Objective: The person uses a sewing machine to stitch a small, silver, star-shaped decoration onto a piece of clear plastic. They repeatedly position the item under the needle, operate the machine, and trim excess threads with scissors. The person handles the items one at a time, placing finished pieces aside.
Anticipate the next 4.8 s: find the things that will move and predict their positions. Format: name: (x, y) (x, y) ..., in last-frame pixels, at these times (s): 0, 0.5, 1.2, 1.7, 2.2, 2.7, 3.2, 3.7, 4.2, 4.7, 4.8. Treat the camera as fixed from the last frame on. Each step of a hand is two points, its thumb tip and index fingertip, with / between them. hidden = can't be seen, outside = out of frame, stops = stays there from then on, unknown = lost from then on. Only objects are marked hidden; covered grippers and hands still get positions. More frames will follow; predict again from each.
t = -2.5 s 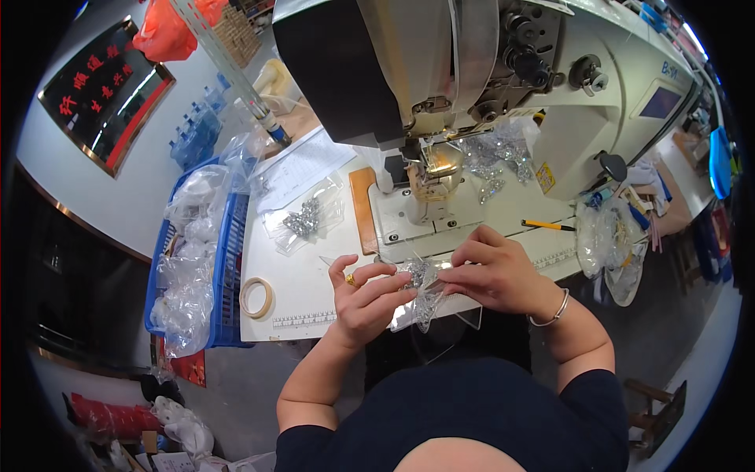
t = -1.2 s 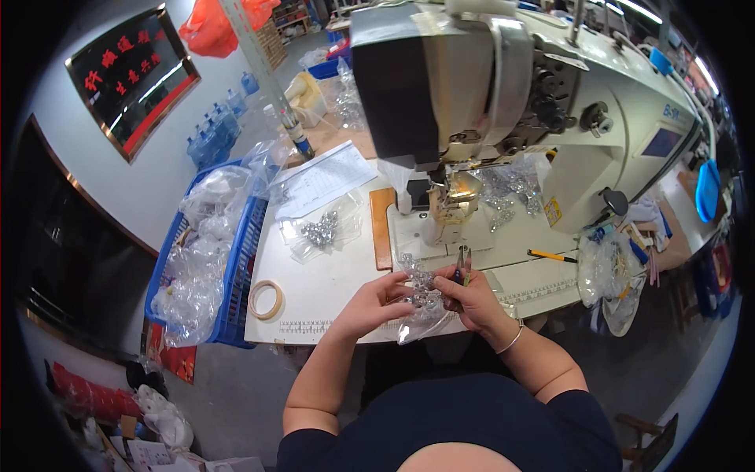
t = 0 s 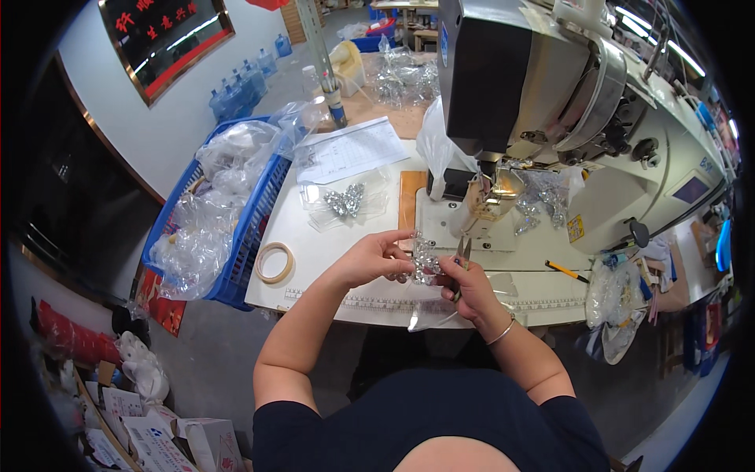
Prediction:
clear plastic piece with silver decoration: (425, 262) (354, 190) (353, 198) (346, 199) stops
silver star-shaped decoration: (527, 216) (527, 216) (527, 216) (527, 216) (539, 228) (558, 259) (558, 282) (558, 284) (547, 277) (485, 278) (477, 281)
clear plastic piece: hidden (468, 297) (468, 297) (468, 297) (468, 297) (468, 297) (468, 297) (462, 295) (449, 284) (449, 300) (453, 301)
small thread scissors: (461, 258) (504, 274) (533, 292) (536, 221) (547, 227) (558, 263) (563, 276) (565, 283) (560, 277) (511, 270) (509, 273)
left hand: (411, 270)/(416, 236) (346, 202)/(346, 175) (338, 195)/(355, 182) (466, 286)/(469, 270) (474, 299)/(477, 276) (471, 300)/(474, 283) (471, 295)/(472, 276) (469, 291)/(469, 289) (457, 287)/(462, 268) (456, 287)/(456, 278) (456, 288)/(457, 283)
right hand: (444, 259)/(436, 263) (492, 271)/(486, 269) (518, 289)/(517, 283) (528, 222)/(535, 208) (533, 226)/(542, 224) (550, 265)/(555, 253) (556, 277)/(562, 260) (556, 280)/(563, 269) (539, 273)/(547, 273) (483, 276)/(480, 270) (480, 280)/(479, 275)

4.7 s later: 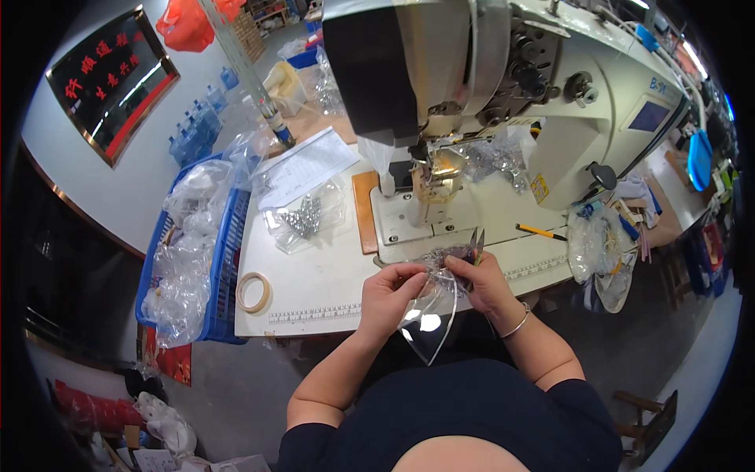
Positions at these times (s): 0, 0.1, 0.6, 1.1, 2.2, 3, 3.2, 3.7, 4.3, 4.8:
silver star-shaped decoration: (446, 261) (439, 266) (437, 269) (437, 272) (435, 271) (436, 274) (435, 277) (414, 282) (406, 263) (421, 267)
clear plastic piece: (435, 289) (439, 289) (436, 285) (437, 288) (436, 289) (439, 290) (440, 293) (431, 308) (419, 270) (431, 279)
small thread scissors: (475, 247) (475, 250) (467, 251) (467, 257) (471, 256) (462, 256) (463, 256) (449, 318) (461, 245) (438, 237)
left hand: (422, 276)/(422, 268) (423, 277)/(424, 272) (421, 273)/(420, 274) (422, 273)/(420, 274) (424, 271)/(420, 274) (434, 290)/(435, 270) (436, 295)/(436, 270) (366, 263)/(428, 275) (405, 273)/(399, 249) (416, 277)/(412, 253)
right hand: (448, 259)/(445, 254) (446, 264)/(446, 259) (444, 263)/(444, 266) (444, 265)/(446, 272) (449, 271)/(452, 269) (439, 280)/(440, 256) (439, 280)/(440, 256) (441, 296)/(430, 290) (445, 258)/(445, 242) (421, 261)/(425, 226)

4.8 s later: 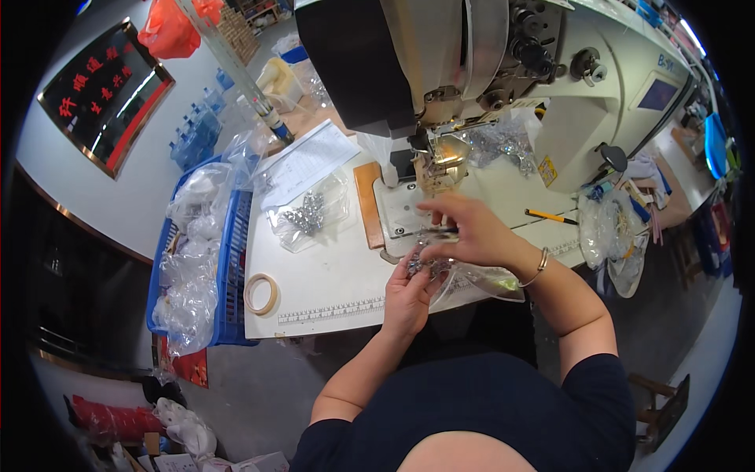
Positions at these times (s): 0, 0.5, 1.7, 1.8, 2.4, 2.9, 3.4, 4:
small thread scissors: (444, 229) (428, 236) (460, 251) (461, 251) (460, 243) (447, 242) (448, 240) (445, 235)
left hand: (424, 270)/(418, 245) (401, 261)/(420, 246) (417, 270)/(408, 253) (417, 272)/(408, 254) (423, 277)/(413, 260) (426, 275)/(421, 257) (420, 276)/(420, 257) (398, 280)/(411, 257)
right hand: (428, 255)/(429, 218) (422, 255)/(430, 234) (456, 278)/(455, 256) (459, 279)/(455, 257) (450, 277)/(444, 253) (429, 265)/(442, 259) (427, 263)/(435, 261) (430, 261)/(439, 256)

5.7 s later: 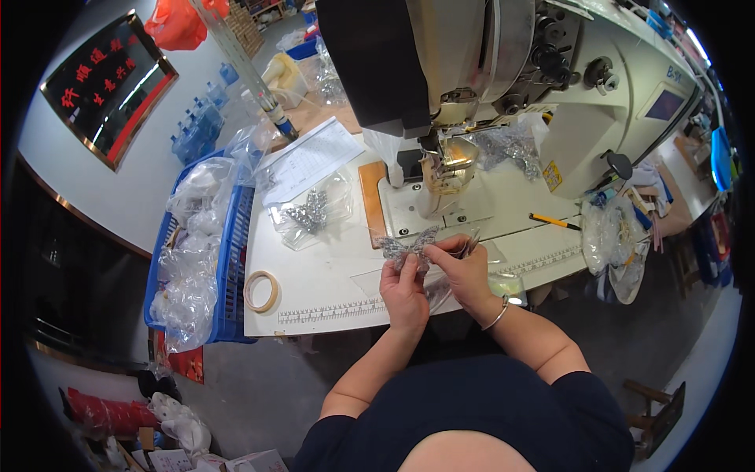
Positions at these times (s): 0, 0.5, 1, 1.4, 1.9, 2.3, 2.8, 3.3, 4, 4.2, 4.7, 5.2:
silver star-shaped decoration: (410, 250) (447, 249) (446, 256) (445, 251) (442, 262) (441, 263) (443, 266) (442, 269) (436, 270) (435, 268) (439, 275) (442, 275)
clear plastic piece: (425, 271) (462, 263) (458, 272) (459, 265) (453, 271) (452, 273) (452, 275) (452, 277) (457, 270) (450, 274) (451, 267) (446, 279)
small thread scissors: (468, 247) (506, 218) (504, 228) (502, 229) (501, 243) (500, 245) (500, 253) (496, 255) (511, 242) (490, 261) stops
left hand: (411, 260)/(404, 254) (426, 246)/(447, 226) (428, 260)/(445, 224) (424, 269)/(434, 230) (425, 265)/(433, 249) (427, 268)/(433, 252) (440, 277)/(434, 259) (445, 279)/(435, 262) (434, 275)/(427, 265) (434, 273)/(424, 263) (439, 281)/(430, 273) (442, 281)/(434, 272)
right hand: (428, 249)/(436, 249) (466, 237)/(479, 236) (465, 245)/(474, 244) (463, 246)/(470, 240) (461, 251)/(468, 247) (462, 251)/(468, 248) (462, 254)/(468, 252) (461, 256)/(467, 254) (487, 238)/(480, 236) (460, 272)/(457, 260) (454, 277)/(465, 240) (456, 270)/(461, 263)

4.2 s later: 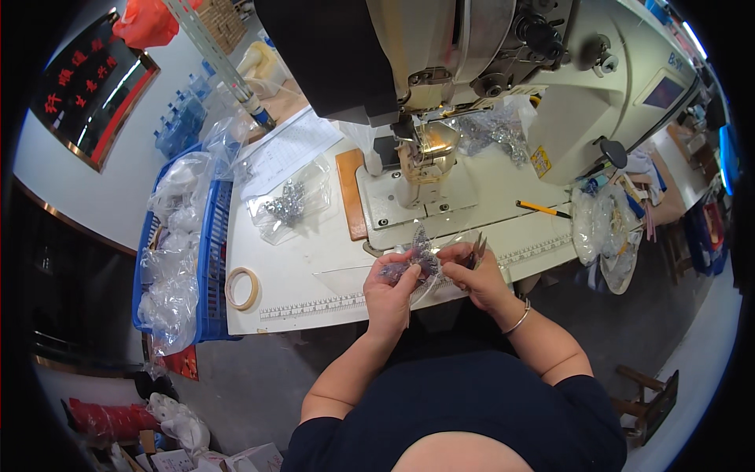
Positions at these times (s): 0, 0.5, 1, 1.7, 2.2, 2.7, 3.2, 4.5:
silver star-shaped decoration: (416, 261) (421, 268) (424, 268) (426, 268) (427, 267) (429, 276) (428, 282) (426, 236)
clear plastic piece: (433, 267) (434, 260) (428, 273) (429, 274) (429, 273) (430, 278) (431, 284) (440, 252)
small thread scissors: (475, 253) (470, 252) (469, 256) (476, 248) (467, 253) (470, 258) (470, 255) (484, 208)
left hand: (416, 266)/(405, 255) (422, 275)/(412, 266) (425, 274)/(416, 265) (422, 281)/(419, 255) (427, 272)/(423, 263) (430, 286)/(425, 272) (430, 286)/(433, 258) (420, 249)/(415, 222)
right hand: (443, 265)/(440, 251) (437, 270)/(448, 231) (438, 263)/(444, 255) (443, 257)/(448, 253) (439, 263)/(442, 246) (441, 263)/(444, 251) (436, 268)/(438, 255) (444, 215)/(446, 207)

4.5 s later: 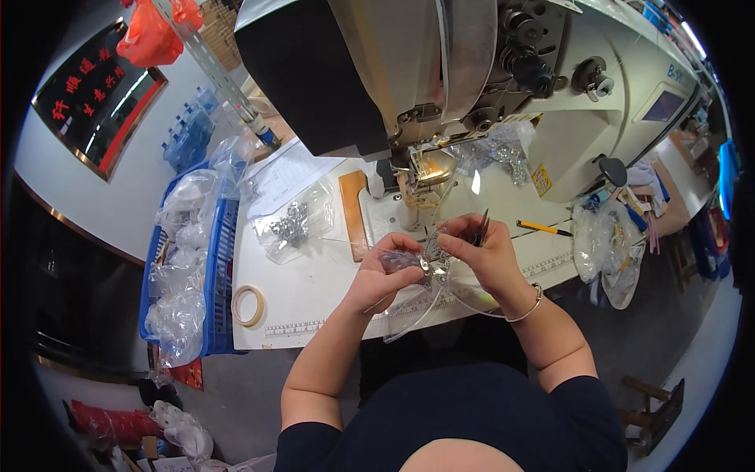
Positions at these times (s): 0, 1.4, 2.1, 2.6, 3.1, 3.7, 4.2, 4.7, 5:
silver star-shaped decoration: (425, 260) (419, 180) (420, 178) (423, 238) (422, 283) (407, 275) (408, 280) (400, 285) (407, 282)
clear plastic piece: (438, 275) (423, 189) (424, 187) (439, 232) (427, 294) (423, 295) (418, 297) stops
small thread scissors: (481, 231) (460, 159) (459, 159) (454, 211) (444, 274) (489, 293) (448, 283) (448, 296) (450, 292)
left hand: (419, 272)/(414, 246) (400, 178)/(405, 158) (396, 175)/(403, 153) (414, 251)/(407, 228) (417, 298)/(406, 273) (405, 302)/(411, 301) (409, 306)/(410, 314) (404, 312)/(407, 318) (410, 308)/(414, 312)
right hand: (441, 240)/(444, 231) (433, 158)/(435, 160) (436, 155)/(432, 155) (484, 183)/(481, 173) (450, 284)/(452, 266) (491, 298)/(499, 283) (445, 294)/(439, 279) (450, 301)/(451, 286) (446, 288)/(439, 272)

